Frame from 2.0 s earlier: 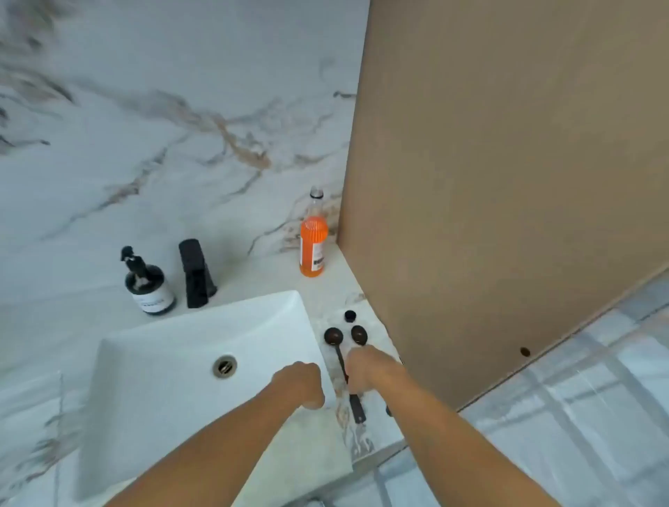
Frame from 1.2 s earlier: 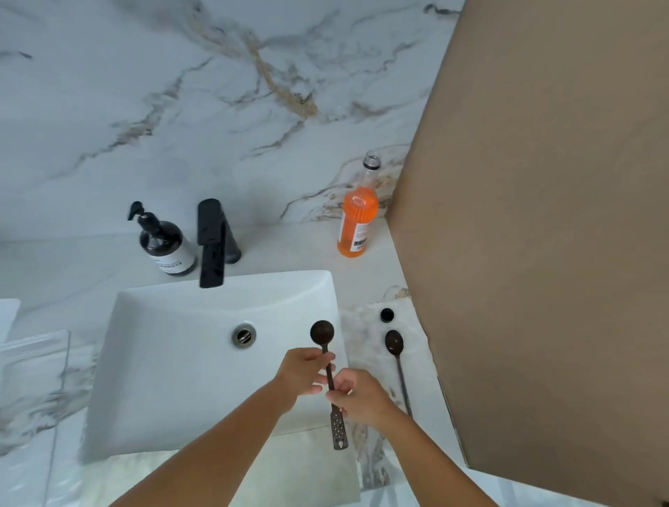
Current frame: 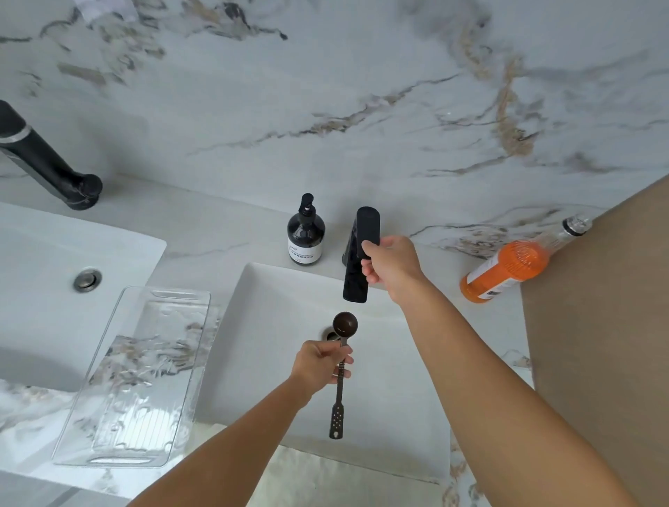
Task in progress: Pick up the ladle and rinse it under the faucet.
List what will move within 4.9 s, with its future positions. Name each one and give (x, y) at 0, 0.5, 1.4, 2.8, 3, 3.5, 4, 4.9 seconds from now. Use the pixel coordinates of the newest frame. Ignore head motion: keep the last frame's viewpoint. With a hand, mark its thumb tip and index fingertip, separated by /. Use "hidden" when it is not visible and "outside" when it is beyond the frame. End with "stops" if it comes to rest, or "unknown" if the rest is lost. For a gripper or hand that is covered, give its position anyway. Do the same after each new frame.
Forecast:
dark brown ladle with perforated handle: (341, 374) (342, 375) (340, 371) (327, 353) (320, 357) (316, 365) (321, 355) (332, 359)
left hand: (346, 351)/(352, 355) (347, 350)/(353, 353) (344, 344)/(350, 349) (341, 310)/(347, 321) (337, 300)/(341, 324) (337, 320)/(338, 337) (342, 317)/(341, 342) (342, 330)/(356, 334)
right hand: (367, 248)/(364, 252) (366, 240)/(369, 246) (393, 281)/(386, 287) (348, 305)/(341, 302) (345, 305)/(342, 304) (339, 320)/(329, 317) (345, 313)/(350, 319) (388, 262)/(368, 229)

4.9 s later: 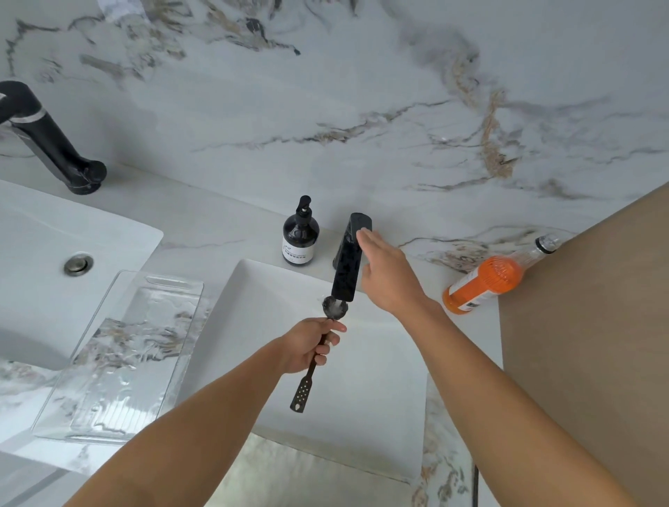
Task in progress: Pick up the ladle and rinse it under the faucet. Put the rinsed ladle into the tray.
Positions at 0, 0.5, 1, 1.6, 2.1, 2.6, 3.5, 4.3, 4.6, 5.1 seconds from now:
dark brown ladle with perforated handle: (317, 355) (319, 387) (322, 352) (356, 325) (363, 292) (325, 321) (126, 357) (133, 340) (127, 338) (127, 348)
left hand: (328, 328)/(341, 333) (337, 349)/(345, 367) (319, 346)/(316, 371) (347, 332)/(356, 349) (346, 305)/(357, 302) (321, 348)/(329, 342) (104, 380)/(117, 383) (104, 377)/(126, 351) (102, 367)/(125, 350) (262, 354)/(261, 350)
right hand: (376, 264)/(360, 232) (346, 339)/(336, 352) (340, 326)/(330, 310) (359, 306)/(356, 298) (360, 308)/(358, 298) (323, 310)/(321, 305) (124, 349)/(136, 340) (123, 344)/(133, 338) (124, 344)/(129, 341) (283, 364)/(276, 361)

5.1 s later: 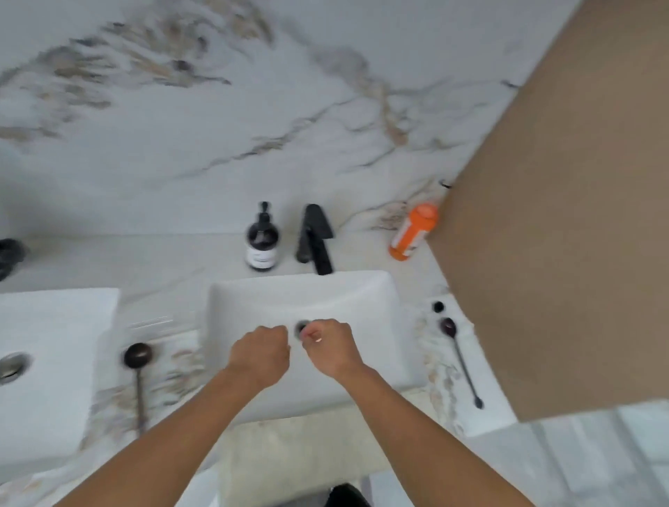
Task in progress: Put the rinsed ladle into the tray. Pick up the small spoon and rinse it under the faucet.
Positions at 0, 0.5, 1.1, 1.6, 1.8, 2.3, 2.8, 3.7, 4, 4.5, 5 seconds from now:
small dark spoon with round-tipped handle: (462, 363) (462, 363) (465, 363) (386, 335) (347, 331) (325, 333) (326, 330) (331, 324) (329, 323) (327, 326) (321, 324)
left hand: (287, 340)/(282, 341) (450, 358)/(447, 363) (461, 360)/(468, 365) (388, 320)/(394, 322) (350, 313)/(354, 318) (326, 323)/(336, 321) (325, 320)/(332, 322) (327, 309)/(334, 309) (327, 307)/(335, 308) (324, 310)/(331, 312) (319, 306)/(330, 309)
right hand: (308, 340)/(299, 342) (479, 364)/(476, 374) (465, 375)/(469, 381) (392, 351)/(392, 350) (369, 308)/(364, 309) (322, 228)/(333, 229) (329, 234)/(331, 237) (332, 286)/(327, 286) (325, 292)/(323, 290) (322, 290)/(321, 293) (321, 285)/(319, 287)

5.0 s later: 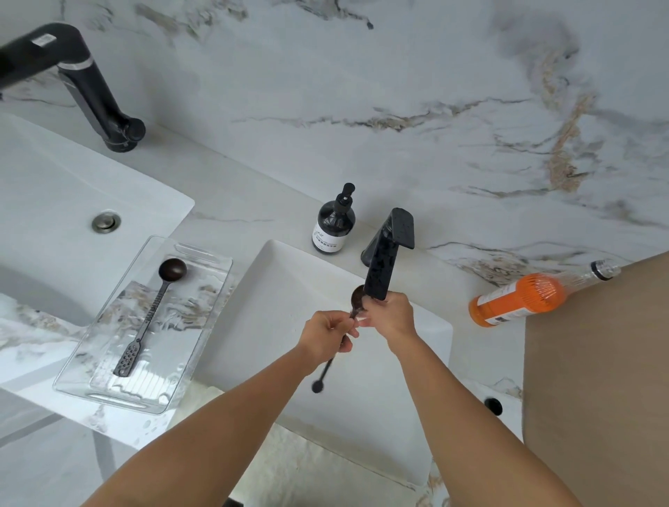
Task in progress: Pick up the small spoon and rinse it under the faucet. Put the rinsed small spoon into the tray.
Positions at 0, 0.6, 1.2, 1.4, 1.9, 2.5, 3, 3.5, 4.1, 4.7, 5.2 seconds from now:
small dark spoon with round-tipped handle: (339, 341) (341, 335) (337, 337) (340, 332) (336, 345) (343, 351) (355, 324) (341, 365) (354, 330) (288, 304) (162, 317)
left hand: (348, 321)/(357, 332) (356, 305)/(361, 324) (357, 313)/(356, 324) (358, 313)/(358, 328) (355, 307)/(351, 335) (360, 298)/(366, 313) (374, 299)/(376, 298) (356, 348)/(362, 343) (348, 323)/(356, 329) (277, 299)/(277, 307) (173, 294)/(153, 302)
right hand: (363, 301)/(359, 302) (368, 303)/(363, 300) (368, 314)/(362, 298) (371, 308)/(367, 292) (360, 304)/(358, 297) (378, 312)/(382, 303) (404, 265)/(398, 231) (372, 333)/(366, 333) (371, 321)/(367, 305) (285, 320)/(280, 324) (159, 336)/(157, 334)

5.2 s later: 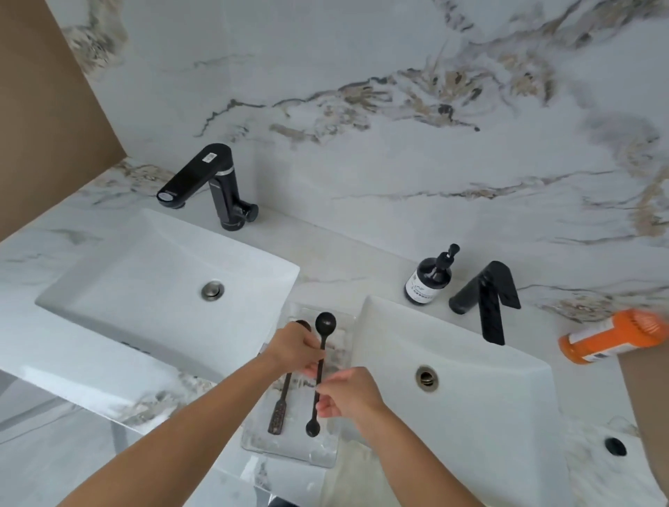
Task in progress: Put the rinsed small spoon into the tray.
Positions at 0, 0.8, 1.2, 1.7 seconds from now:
left hand: (320, 353)/(313, 361) (313, 370)/(310, 368) (318, 366)/(318, 374) (312, 371)/(314, 379)
right hand: (319, 393)/(318, 391) (322, 374)/(316, 376) (329, 379)/(311, 378) (330, 383)/(317, 381)

